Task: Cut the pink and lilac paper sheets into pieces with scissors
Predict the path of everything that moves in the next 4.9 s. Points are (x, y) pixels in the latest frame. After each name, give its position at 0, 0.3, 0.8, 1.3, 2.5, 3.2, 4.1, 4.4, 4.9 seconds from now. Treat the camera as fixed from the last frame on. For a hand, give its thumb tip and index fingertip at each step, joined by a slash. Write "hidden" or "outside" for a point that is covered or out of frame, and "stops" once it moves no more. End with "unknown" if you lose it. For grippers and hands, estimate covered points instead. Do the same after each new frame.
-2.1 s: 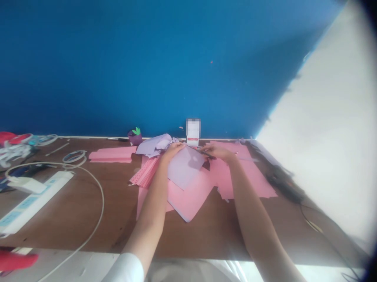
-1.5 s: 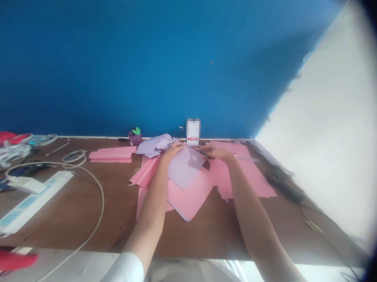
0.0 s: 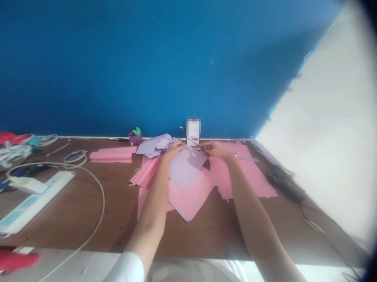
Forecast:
lilac paper sheet: (187, 165) (178, 154) (162, 138) (169, 146) (178, 139) stops
black-handled scissors: (201, 146) (206, 144) (209, 143) (215, 146) (216, 147) (215, 147) (217, 146) (217, 148) (221, 145)
left hand: (186, 146)/(186, 147) (178, 135)/(178, 137) (140, 136)/(139, 133) (154, 136)/(153, 131) (164, 128)/(167, 123) (192, 148)/(194, 148) (193, 136)/(195, 136) (179, 102)/(184, 101) (202, 147)/(203, 147)
right hand: (203, 152)/(197, 147) (207, 147)/(203, 141) (209, 145)/(205, 140) (213, 146)/(214, 143) (216, 147)/(216, 148) (214, 147)/(215, 147) (216, 147)/(216, 147) (216, 147)/(215, 147) (219, 146)/(220, 147)

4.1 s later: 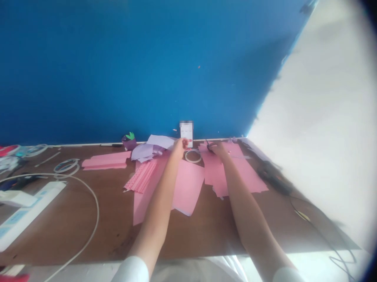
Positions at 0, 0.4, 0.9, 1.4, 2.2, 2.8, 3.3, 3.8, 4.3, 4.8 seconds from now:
black-handled scissors: (209, 146) (209, 148) (213, 144) (216, 146) (221, 151) stops
pink sheet with lilac edge: (187, 186) (187, 186) (187, 186) (187, 186) (187, 186) (180, 184) (186, 164) (192, 159) (193, 160) (186, 157)
narrow lilac paper strip: hidden hidden hidden hidden (195, 128) (182, 105) (176, 97) (196, 120) (200, 142) (195, 138)
left hand: (186, 138)/(188, 138) (168, 106)/(173, 105) (195, 148)/(197, 148) (195, 150)/(196, 151) (193, 134)/(194, 135) (184, 113)/(184, 114) (178, 109)/(177, 110) (192, 128)/(191, 130) (195, 143)/(194, 146) (188, 141)/(187, 144)
right hand: (209, 147)/(209, 147) (209, 147)/(208, 147) (212, 146)/(213, 147) (215, 146)/(216, 145) (221, 153)/(221, 148) (179, 169)/(166, 169) (186, 152)/(184, 153) (194, 148)/(191, 146) (197, 146)/(196, 145) (202, 129)/(196, 131)

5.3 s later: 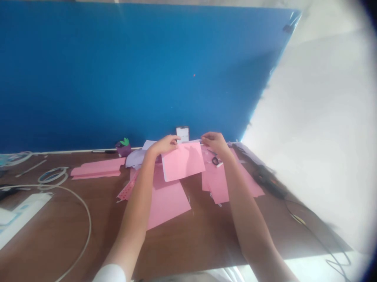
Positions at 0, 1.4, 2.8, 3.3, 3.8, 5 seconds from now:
narrow lilac paper strip: (190, 142) (191, 143) (189, 140) (190, 139) (190, 138) (189, 134)
left hand: (179, 147)/(182, 141) (184, 144)/(184, 142) (180, 137)/(181, 143) (179, 137)/(180, 145) unknown
right hand: (202, 139)/(201, 139) (198, 145)/(197, 146) (201, 142)/(200, 143) (202, 141)/(201, 141) (202, 138)/(203, 135) (204, 135)/(204, 132)

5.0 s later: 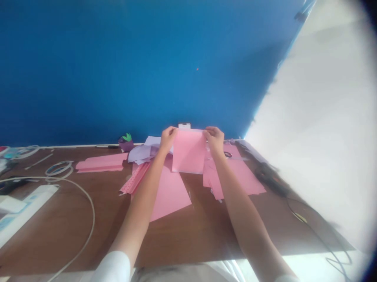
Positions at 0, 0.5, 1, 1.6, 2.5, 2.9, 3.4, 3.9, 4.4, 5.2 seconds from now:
pink sheet with lilac edge: (190, 151) (191, 153) (192, 157) (190, 159) (197, 151) (216, 134) (190, 181) (189, 195) stops
narrow lilac paper strip: (191, 130) (192, 131) (193, 140) (195, 142) (185, 130) (182, 127) hidden hidden hidden hidden
left hand: (177, 129)/(179, 132) (178, 131)/(180, 131) (189, 143)/(192, 138) (194, 143)/(194, 141) (181, 131)/(183, 132) (175, 129)/(179, 134) (171, 170)/(172, 172) (166, 170)/(171, 169) (177, 178)/(182, 178) (177, 163)/(178, 159)
right hand: (206, 131)/(206, 129) (206, 131)/(205, 129) (200, 138)/(198, 137) (202, 142)/(201, 141) (203, 134)/(202, 132) (233, 126)/(233, 126) (202, 163)/(201, 156) (198, 170)/(195, 165) (199, 166)/(195, 164) (192, 148)/(192, 152)

